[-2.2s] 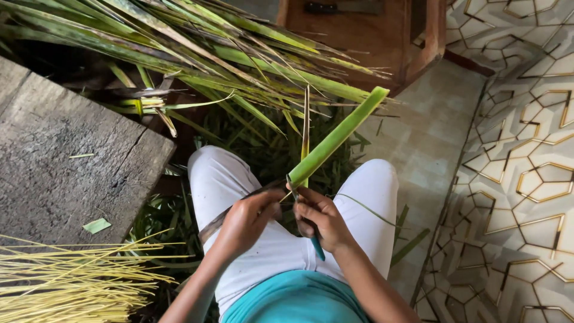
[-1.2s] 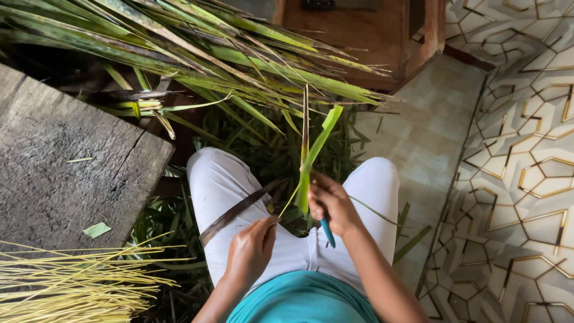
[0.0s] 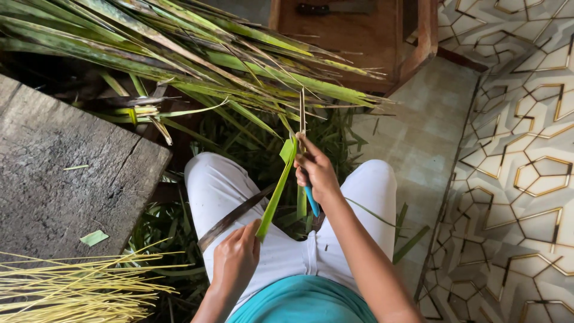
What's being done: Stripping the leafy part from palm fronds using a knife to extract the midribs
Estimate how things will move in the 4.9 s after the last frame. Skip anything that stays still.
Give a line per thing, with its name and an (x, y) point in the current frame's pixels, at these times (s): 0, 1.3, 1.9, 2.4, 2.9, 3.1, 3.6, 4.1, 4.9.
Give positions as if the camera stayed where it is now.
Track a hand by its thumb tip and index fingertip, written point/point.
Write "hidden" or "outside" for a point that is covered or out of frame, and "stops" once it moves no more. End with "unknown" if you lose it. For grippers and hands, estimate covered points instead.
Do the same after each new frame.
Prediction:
small knife with blue handle: (306, 179) (304, 203) (316, 188) (319, 185) (311, 211) (324, 203) (312, 208) (307, 233) (325, 215)
short green palm leaflet with yellow midrib: (283, 184) (290, 180) (287, 195) (284, 188) (306, 167) (313, 164) (305, 164) (309, 162) (306, 178)
left hand: (258, 234)/(258, 220) (266, 222)/(275, 223) (261, 241)/(270, 242) (259, 235)/(264, 231) (280, 219)/(282, 216) (275, 228)/(280, 227) (270, 231)/(278, 232) (273, 229)/(282, 232) (263, 247)/(272, 251)
right hand: (298, 154)/(298, 132) (297, 187)/(291, 172) (309, 167)/(307, 145) (320, 164)/(311, 155) (305, 185)/(297, 169) (317, 180)/(308, 162) (303, 192)/(293, 176) (293, 219)/(281, 201) (316, 193)/(306, 175)

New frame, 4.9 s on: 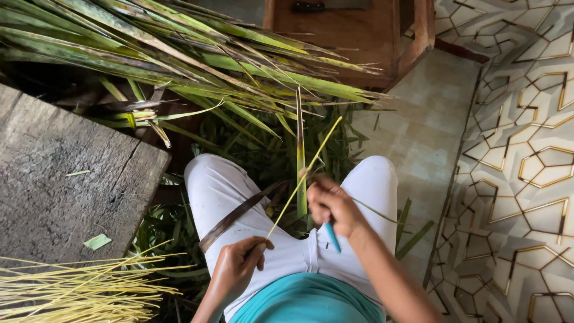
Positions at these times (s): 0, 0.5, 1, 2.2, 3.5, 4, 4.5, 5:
small knife with blue handle: (324, 214) (315, 221) (334, 188) (312, 232) (320, 215) (327, 221) stops
short green palm leaflet with yellow midrib: (303, 178) (294, 191) (285, 210) (291, 212) hidden hidden hidden hidden
left hand: (262, 247)/(271, 251) (280, 220)/(284, 206) (271, 235)/(279, 231) (279, 236)/(284, 229) (143, 247)/(144, 235) (239, 139)/(242, 128) (230, 105)/(228, 103) (220, 105)/(216, 104)
right hand: (313, 192)/(303, 174) (303, 203)/(295, 181) (329, 168)/(327, 148) (301, 219)/(291, 196) (310, 199)/(299, 187) (318, 201)/(308, 189) stops

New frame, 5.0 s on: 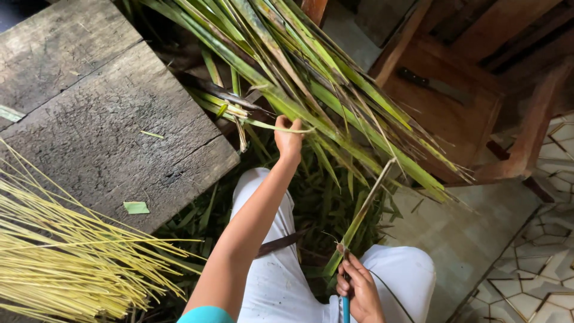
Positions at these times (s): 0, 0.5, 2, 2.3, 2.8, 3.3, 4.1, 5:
small knife with blue handle: (345, 287) (344, 289) (363, 251) (386, 257) (441, 299) (363, 269) (399, 270) (338, 315)
long brown-spotted palm leaflet with midrib: (300, 115) (296, 114) (313, 135) (342, 176) (379, 210) (416, 244) (467, 228) (460, 205)
left hand: (298, 122)/(294, 119) (294, 110)/(292, 113) (356, 172)/(350, 168) (383, 221)/(379, 216) (303, 150)/(304, 154) (355, 222)/(351, 219) (299, 263)/(302, 255) (323, 276)/(318, 280)
right hand: (345, 264)/(339, 246) (344, 264)/(338, 246) (374, 230)/(378, 213) (408, 234)/(411, 230) (466, 280)/(472, 268) (392, 242)/(391, 244) (433, 243)/(438, 233) (330, 290)/(331, 297)

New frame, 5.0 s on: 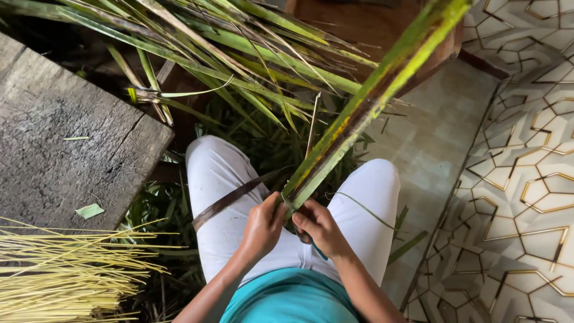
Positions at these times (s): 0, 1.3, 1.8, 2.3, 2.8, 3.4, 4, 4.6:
small knife with blue handle: (308, 231) (310, 225) (318, 216) (319, 204) (321, 190) (318, 195) (309, 207) (316, 203)
long brown-spotted palm leaflet with midrib: (377, 94) (348, 91) (347, 96) (333, 129) (317, 149) (298, 173) (289, 185) (281, 200)
left hand: (286, 206)/(284, 210) (284, 208)/(286, 220) (279, 212)/(278, 227) (280, 206)/(282, 186) (267, 210)/(268, 195) (257, 226)/(266, 200) (279, 212)/(282, 176) (281, 229)/(280, 190)
right hand: (295, 214)/(298, 220) (300, 208)/(292, 188) (310, 195)/(306, 188) (316, 180)/(316, 164) (320, 167)/(318, 158) (318, 171)/(317, 154) (309, 179)/(306, 165) (316, 178)/(317, 158)

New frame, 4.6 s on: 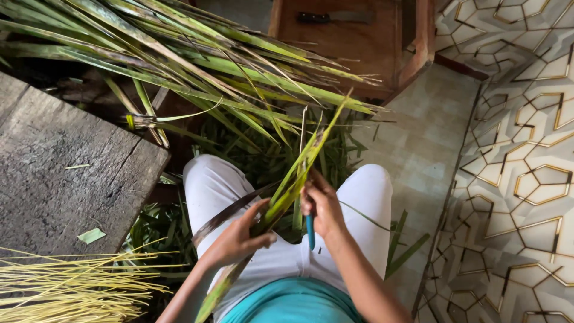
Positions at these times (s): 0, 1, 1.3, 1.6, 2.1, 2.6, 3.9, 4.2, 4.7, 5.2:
small knife with blue handle: (309, 211) (318, 198) (334, 177) (349, 173) (286, 227) (300, 215) (304, 218) (324, 191) (335, 173) (310, 203)
long brown-spotted palm leaflet with midrib: (274, 211) (269, 213) (256, 220) (234, 213) (242, 190) (263, 196) (269, 211) (266, 209) (247, 198) (239, 193)
left hand: (275, 240)/(272, 201) (277, 213)/(283, 218) (248, 235)/(262, 236) (230, 232)/(237, 235) (247, 201)/(229, 171) (261, 216)/(263, 199) (276, 208)/(278, 209) (257, 219)/(262, 231) (218, 219)/(225, 235) (232, 201)/(238, 208)
right hand: (307, 186)/(306, 166) (315, 172)/(316, 152) (336, 155)/(335, 135) (353, 149)/(353, 132) (281, 222)/(286, 185) (298, 190)/(296, 198) (294, 195)/(292, 200) (321, 171)/(317, 151) (336, 150)/(335, 136) (301, 180)/(303, 184)

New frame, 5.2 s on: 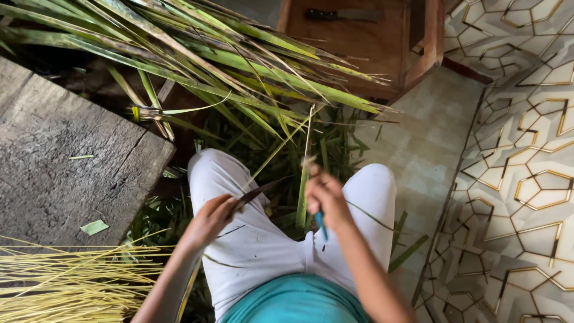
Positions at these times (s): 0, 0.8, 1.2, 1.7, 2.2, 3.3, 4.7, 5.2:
small knife with blue handle: (315, 202) (331, 195) (339, 192) (305, 227) (293, 237) (317, 218) (337, 199) (317, 229)
long brown-spotted palm leaflet with midrib: (244, 190) (268, 206) (255, 196) (281, 197) (278, 194) (282, 204) (278, 207) (275, 192)
left hand: (237, 198)/(243, 205) (252, 227)/(253, 218) (235, 222)/(246, 231) (268, 215)/(267, 236) (260, 221)/(260, 230) (269, 236)/(274, 224) (248, 237)/(261, 244) (256, 226)/(256, 200)
right hand: (307, 179)/(308, 183) (332, 171)/(324, 150) (334, 173)/(331, 154) (295, 205)/(286, 186) (280, 226)/(270, 204) (311, 194)/(304, 174) (334, 177)/(328, 155) (304, 213)/(298, 183)

